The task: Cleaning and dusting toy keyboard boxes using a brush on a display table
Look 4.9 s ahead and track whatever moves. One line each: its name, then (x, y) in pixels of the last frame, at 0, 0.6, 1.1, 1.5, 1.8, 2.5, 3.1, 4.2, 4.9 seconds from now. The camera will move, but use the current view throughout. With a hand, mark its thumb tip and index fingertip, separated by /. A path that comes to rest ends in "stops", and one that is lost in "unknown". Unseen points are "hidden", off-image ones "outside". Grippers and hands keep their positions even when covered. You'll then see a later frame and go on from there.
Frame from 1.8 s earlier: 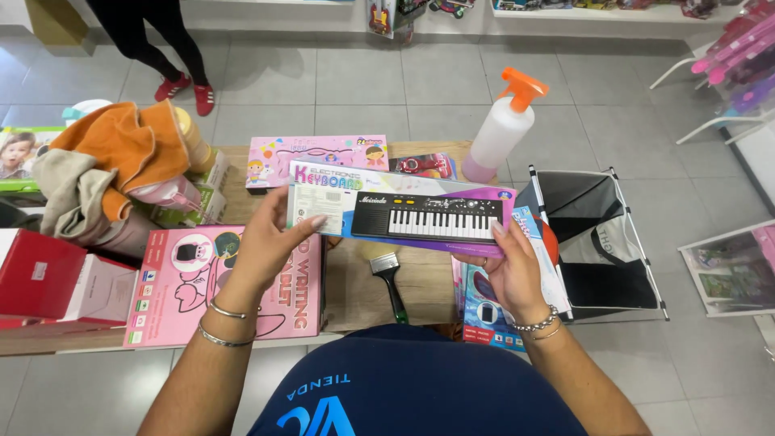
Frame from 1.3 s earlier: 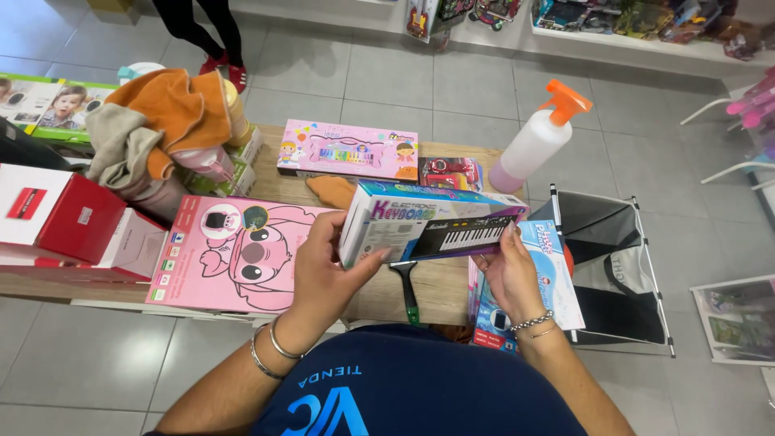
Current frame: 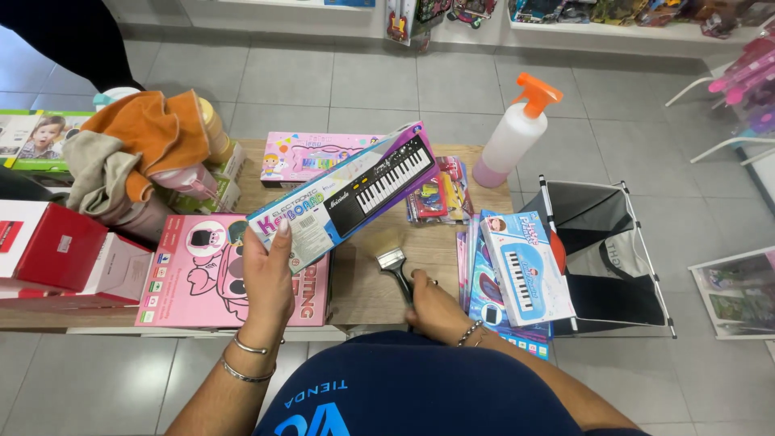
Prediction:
purple and white toy electronic keyboard box: (344, 196) (364, 202) (376, 208) (366, 215) (362, 216) (365, 223) (353, 244) (329, 192) (366, 202)
paintbrush with black and green handle: (396, 271) (455, 210) (455, 216) (448, 232) (476, 174) (393, 256) (442, 141) (483, 171) (441, 292)
left hand: (281, 225)/(274, 216) (303, 235)/(293, 230) (350, 256)/(315, 233) (337, 264)/(350, 264) (338, 284)/(342, 285) (325, 306)/(337, 302) (324, 319)/(331, 310) (263, 243)/(253, 225) (264, 233)/(289, 230)
right hand: (410, 312)/(415, 278) (475, 242)/(474, 229) (474, 239)/(475, 226) (476, 252)/(475, 239) (494, 194)/(495, 176) (434, 270)/(420, 244) (466, 161)/(472, 146) (498, 207)/(509, 192) (433, 242)/(429, 226)

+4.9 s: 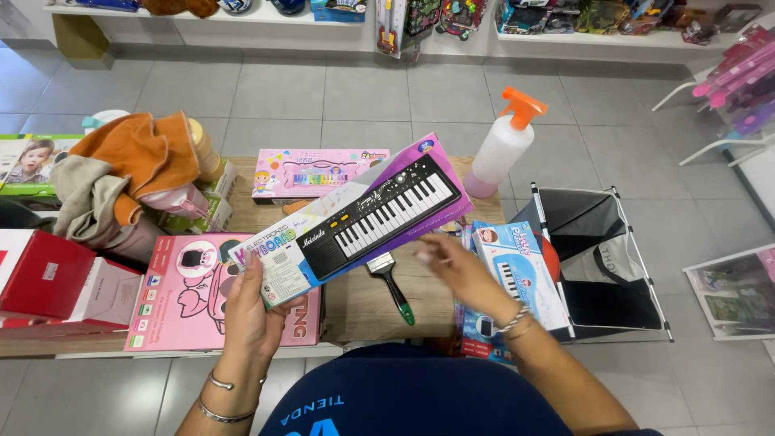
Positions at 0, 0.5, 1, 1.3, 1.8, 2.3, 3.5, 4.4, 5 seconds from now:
purple and white toy electronic keyboard box: (354, 220) (377, 251) (372, 257) (369, 266) (358, 272) (365, 269) (369, 264) (379, 263) (439, 272)
left hand: (250, 255)/(276, 251) (273, 243)/(302, 251) (273, 245)/(299, 252) (266, 247)/(290, 254) (257, 251)/(279, 252) (263, 264)/(281, 254) (270, 264)/(281, 257) (275, 262)/(282, 252) (414, 304)/(406, 239)
right hand: (420, 258)/(417, 242) (497, 258)/(474, 227) (480, 270)/(452, 230) (472, 285)/(447, 242) (476, 306)/(451, 264) (485, 280)/(463, 264) (497, 264)/(495, 234) (522, 245)/(499, 210) (461, 302)/(482, 238)

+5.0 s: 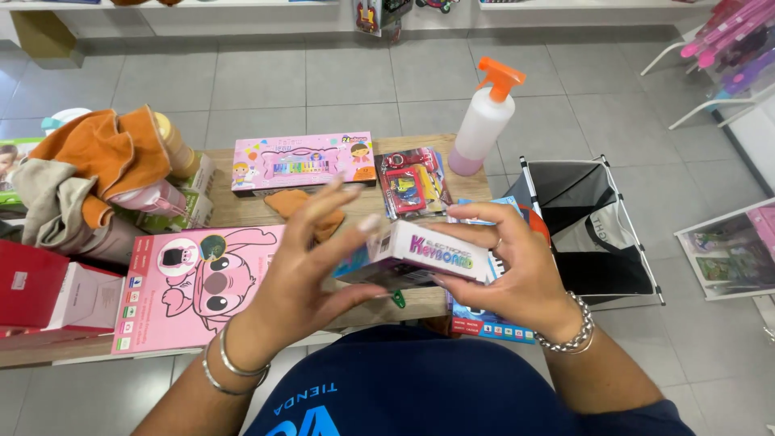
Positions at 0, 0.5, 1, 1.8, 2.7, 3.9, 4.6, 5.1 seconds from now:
purple and white toy electronic keyboard box: (409, 257) (386, 268) (371, 264) (367, 268) (371, 266) (391, 269) stops
left hand: (385, 292)/(368, 225) (372, 273)/(372, 251) (356, 265)/(358, 246) (357, 265)/(360, 251) (373, 255)/(376, 239) (369, 278)/(375, 264) (377, 281)/(382, 270) (375, 284)/(381, 273)
right hand: (436, 286)/(453, 218) (402, 270)/(414, 256) (388, 262)/(383, 255) (393, 253)/(383, 254) (398, 254)/(397, 254) (412, 268)/(397, 259) (411, 273)/(399, 258) (404, 272)/(390, 257)

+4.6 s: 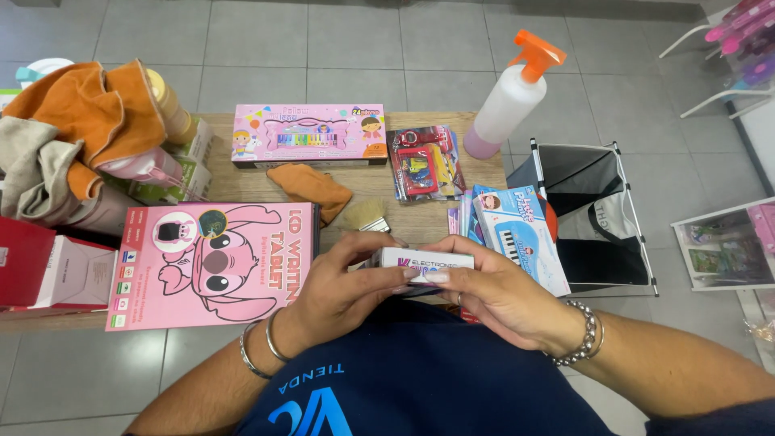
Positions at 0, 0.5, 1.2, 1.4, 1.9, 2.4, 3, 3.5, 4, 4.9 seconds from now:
purple and white toy electronic keyboard box: (423, 271) (421, 271) (413, 270) (415, 267) (415, 275) (399, 258) (368, 247) (378, 211) (374, 211) (388, 215)
left hand: (399, 284)/(408, 274) (398, 287)/(406, 277) (398, 275)/(407, 261) (396, 270)/(402, 258) (394, 272)/(404, 255) (397, 265)/(405, 236) (334, 250)/(344, 236) (321, 203)/(342, 192) (345, 207)/(333, 204) (365, 237)/(377, 178)
right hand: (436, 276)/(422, 257) (431, 278)/(414, 257) (433, 277)/(428, 276) (427, 265)/(434, 271) (432, 246)/(435, 232) (404, 316)/(403, 203) (361, 294)/(376, 183) (359, 258)/(377, 147) (357, 259)/(372, 147) (364, 256)/(394, 188)

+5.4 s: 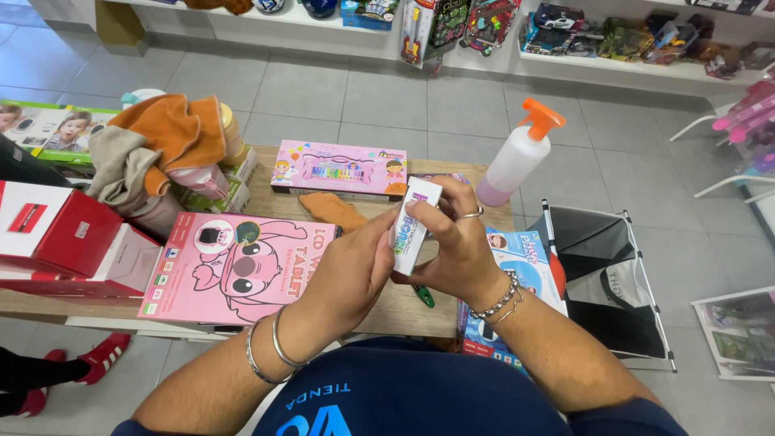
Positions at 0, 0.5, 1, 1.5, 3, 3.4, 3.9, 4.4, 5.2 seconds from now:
purple and white toy electronic keyboard box: (414, 228) (409, 230) (396, 235) (396, 230) (404, 214) (392, 208) (348, 193) (337, 199) (389, 231)
paintbrush with black and green handle: (420, 289) (420, 289) (420, 289) (420, 289) (420, 289) (420, 289) (403, 256) (433, 254) (421, 257)
left hand: (396, 232)/(409, 203) (392, 240)/(402, 215) (352, 234)/(356, 236) (369, 222)/(378, 205) (400, 251)/(385, 204) (321, 226)/(325, 195) (262, 205)/(273, 197) (245, 218)/(260, 207) (337, 256)/(326, 256)
right hand: (385, 256)/(410, 203) (386, 264)/(400, 207) (392, 272)/(388, 211) (385, 265)/(389, 198) (375, 238)/(394, 176) (428, 238)/(446, 168) (403, 285)/(412, 252) (458, 286)/(448, 262) (442, 286)/(434, 270)

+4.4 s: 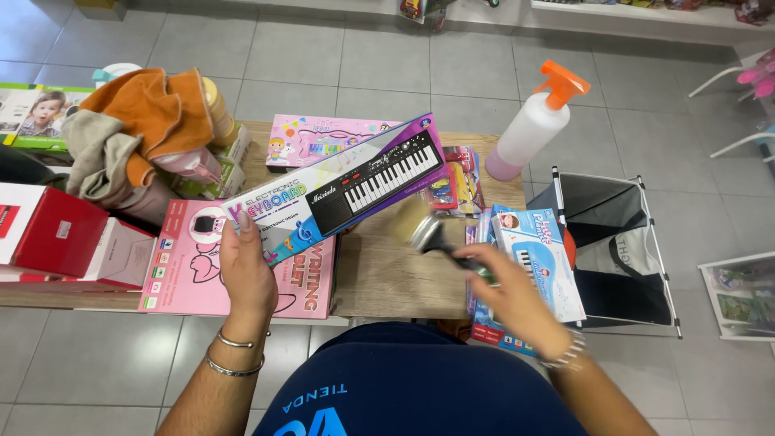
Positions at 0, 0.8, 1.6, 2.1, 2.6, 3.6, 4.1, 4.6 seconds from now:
purple and white toy electronic keyboard box: (337, 188) (395, 224) (394, 218) (444, 188) (410, 167) (379, 200) (374, 166) (360, 144)
paintbrush with black and green handle: (443, 246) (435, 262) (460, 277) (476, 304) (464, 258) (396, 239) (394, 264) (430, 292)
left hand: (237, 215)/(253, 200) (340, 254)/(327, 253) (317, 253)/(319, 243) (350, 226)/(356, 211) (307, 209)/(326, 206) (308, 221)/(302, 216) (282, 186)/(289, 176) (242, 177)/(264, 161)
right hand: (471, 280)/(459, 254) (456, 291)/(447, 273) (478, 304)/(466, 289) (504, 328)/(491, 314) (494, 297)/(489, 273) (422, 256)/(415, 236) (423, 276)/(413, 258) (436, 300)/(432, 285)

